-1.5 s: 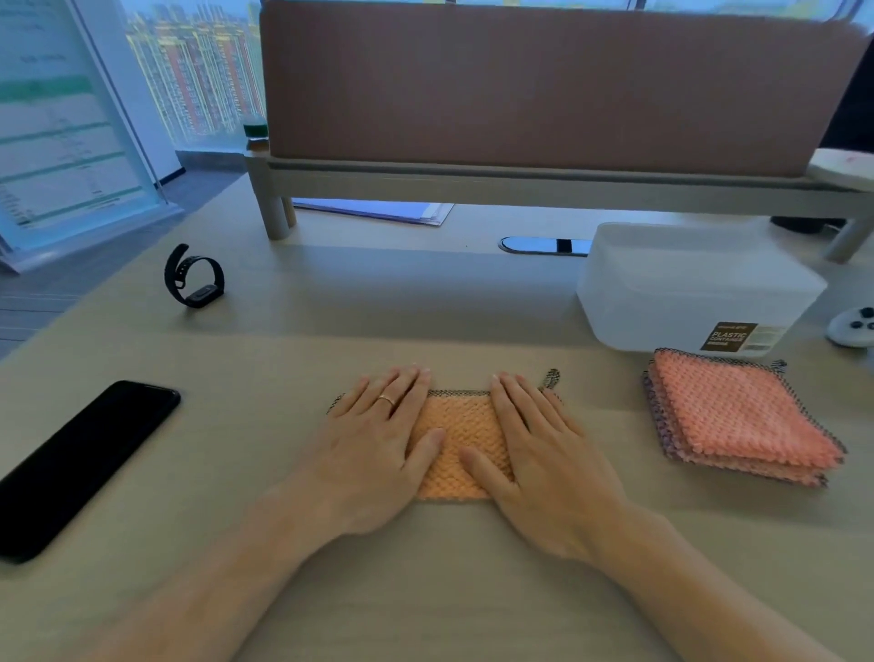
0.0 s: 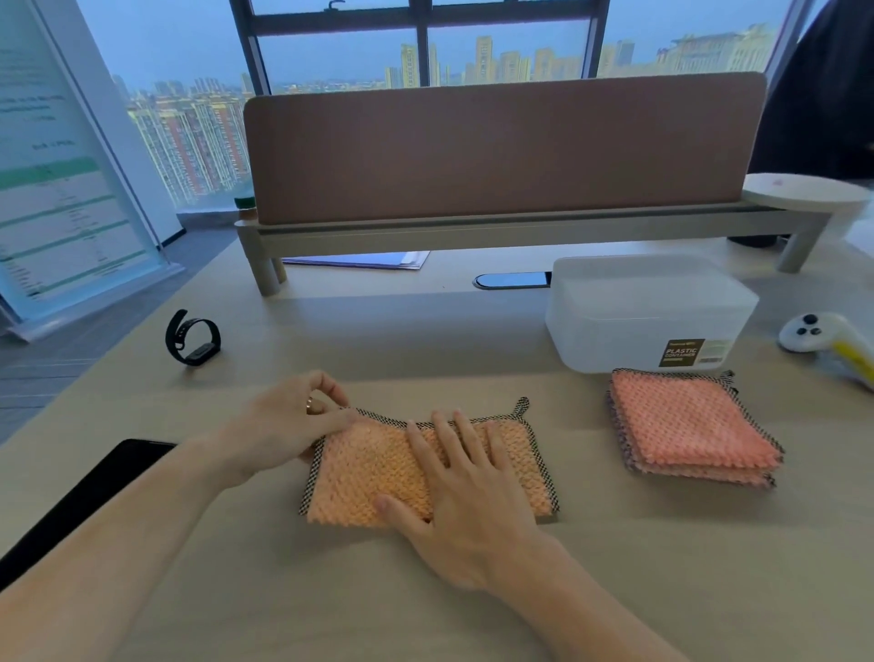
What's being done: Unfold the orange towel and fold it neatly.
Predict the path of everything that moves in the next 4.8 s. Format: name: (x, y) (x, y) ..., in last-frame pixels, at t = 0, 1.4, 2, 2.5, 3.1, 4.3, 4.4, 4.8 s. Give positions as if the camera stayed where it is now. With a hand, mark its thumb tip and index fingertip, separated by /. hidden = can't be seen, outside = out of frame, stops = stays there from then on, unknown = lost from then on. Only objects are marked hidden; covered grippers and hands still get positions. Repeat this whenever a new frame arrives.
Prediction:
orange towel: (423, 471) (499, 475) (496, 473) (480, 473) (481, 464) (735, 384) (724, 398) (723, 409)
left hand: (359, 415)/(346, 410) (514, 405)/(507, 394) (485, 452)/(478, 398) (466, 450)/(444, 399) (473, 443)/(451, 418) (699, 388)/(687, 352) (694, 397)/(674, 360) (691, 408)/(669, 362)
right hand: (382, 495)/(412, 414) (534, 471)/(548, 513) (502, 427)/(505, 392) (492, 439)/(498, 389) (489, 461)/(492, 402) (745, 386)/(729, 353) (735, 398)/(723, 362) (732, 408)/(719, 369)

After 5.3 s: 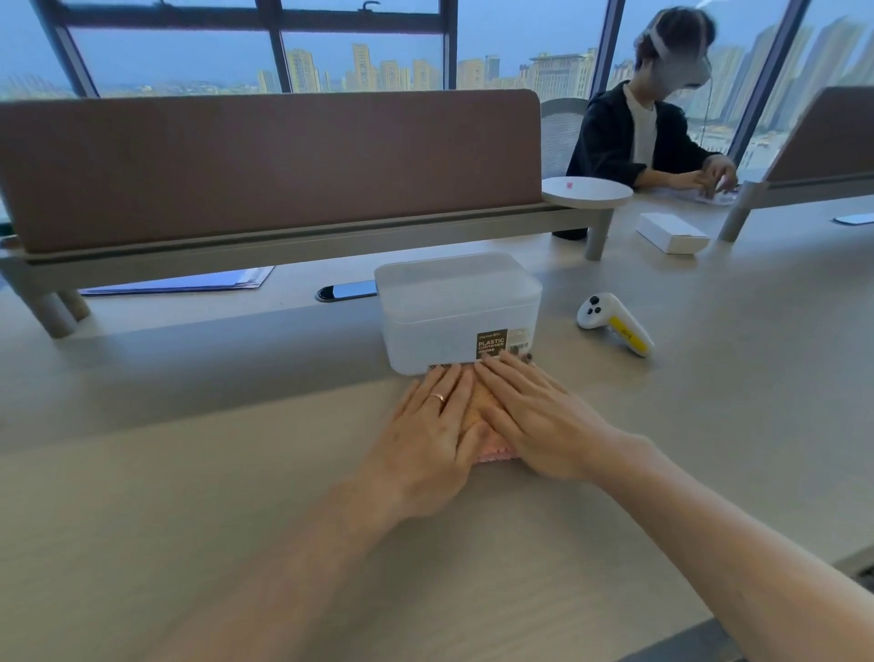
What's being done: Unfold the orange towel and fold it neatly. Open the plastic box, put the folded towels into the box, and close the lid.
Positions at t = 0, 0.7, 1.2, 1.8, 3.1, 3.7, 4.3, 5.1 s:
orange towel: (479, 405) (468, 385) (468, 385) (468, 385) (468, 385) (468, 385) (481, 399) (483, 390)
translucent plastic box with hinged lid: (459, 311) (459, 311) (431, 303) (209, 424) (206, 463) (192, 497) stops
left hand: (486, 417)/(469, 362) (420, 345)/(428, 338) (355, 285)/(390, 289) (54, 439)/(114, 401) (102, 321)/(166, 316) (94, 325)/(119, 336) (469, 407)/(454, 367) (495, 386)/(463, 386)
right hand: (480, 404)/(475, 359) (500, 360)/(508, 323) (496, 253)/(479, 276) (318, 371)/(312, 359) (328, 278)/(313, 283) (349, 282)/(363, 289) (493, 406)/(490, 366) (507, 402)/(501, 361)

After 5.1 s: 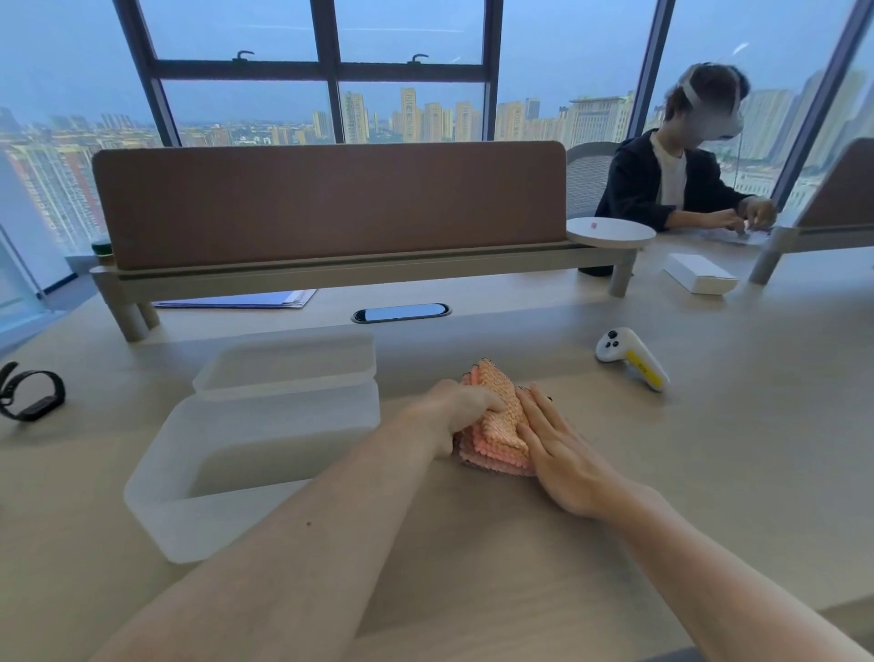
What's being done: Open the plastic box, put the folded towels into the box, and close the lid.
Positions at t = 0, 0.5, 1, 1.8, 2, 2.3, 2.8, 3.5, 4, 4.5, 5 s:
orange towel: (497, 410) (505, 359) (261, 354) (272, 444) (268, 450) (267, 457) (278, 455) (221, 456) (228, 457) (229, 462) (191, 458)
stack of folded pink towels: (492, 457) (499, 410) (251, 418) hidden hidden hidden hidden hidden hidden hidden hidden
translucent plastic box with hinged lid: (253, 457) (253, 457) (253, 457) (253, 457) (253, 457) (253, 457) (253, 457) (253, 457) (253, 457) (253, 457) (273, 458)
left hand: (509, 407)/(480, 406) (499, 362)/(456, 318) (242, 363)/(231, 334) (246, 457)/(227, 365) (228, 430)/(229, 363) (235, 494)/(267, 446) (260, 483)/(295, 429) (168, 423)/(203, 439) (208, 428)/(218, 382) (190, 489)/(231, 442) (143, 333)/(198, 364)
right hand: (520, 423)/(517, 385) (529, 380)/(566, 346) (287, 357)/(330, 315) (288, 456)/(325, 354) (294, 439)/(298, 343) (281, 480)/(282, 434) (306, 472)/(313, 440) (245, 483)/(251, 424) (247, 453)/(252, 382) (261, 489)/(271, 415) (353, 308)/(361, 347)

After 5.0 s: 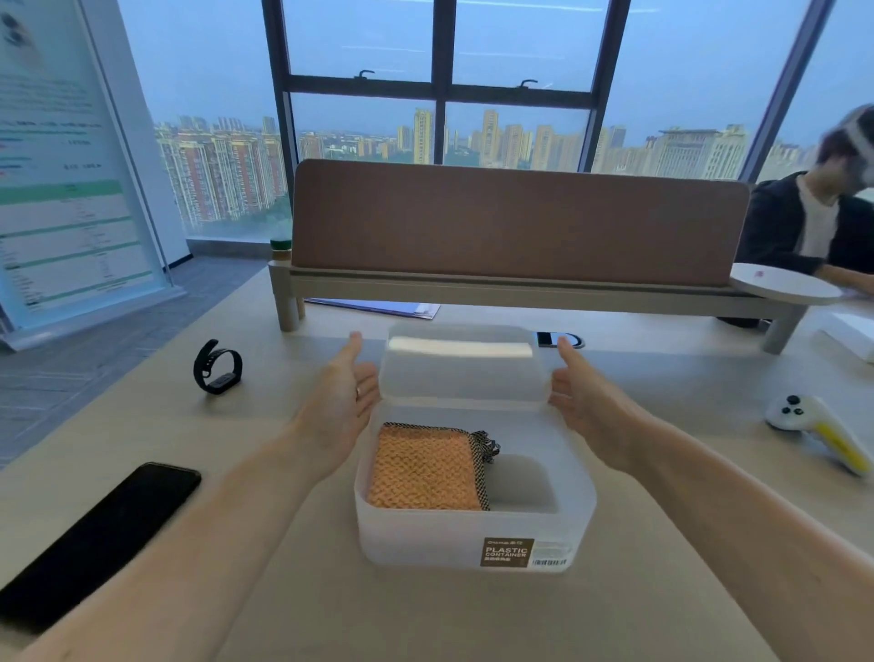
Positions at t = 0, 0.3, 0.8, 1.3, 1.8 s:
left hand: (368, 337)/(389, 370) (361, 323)/(376, 370) (334, 347)/(386, 351) (371, 414)/(404, 415) (446, 435)/(437, 386)
right hand: (555, 339)/(539, 377) (574, 324)/(561, 369) (611, 320)/(545, 345) (575, 417)/(540, 414) (456, 464)/(451, 407)

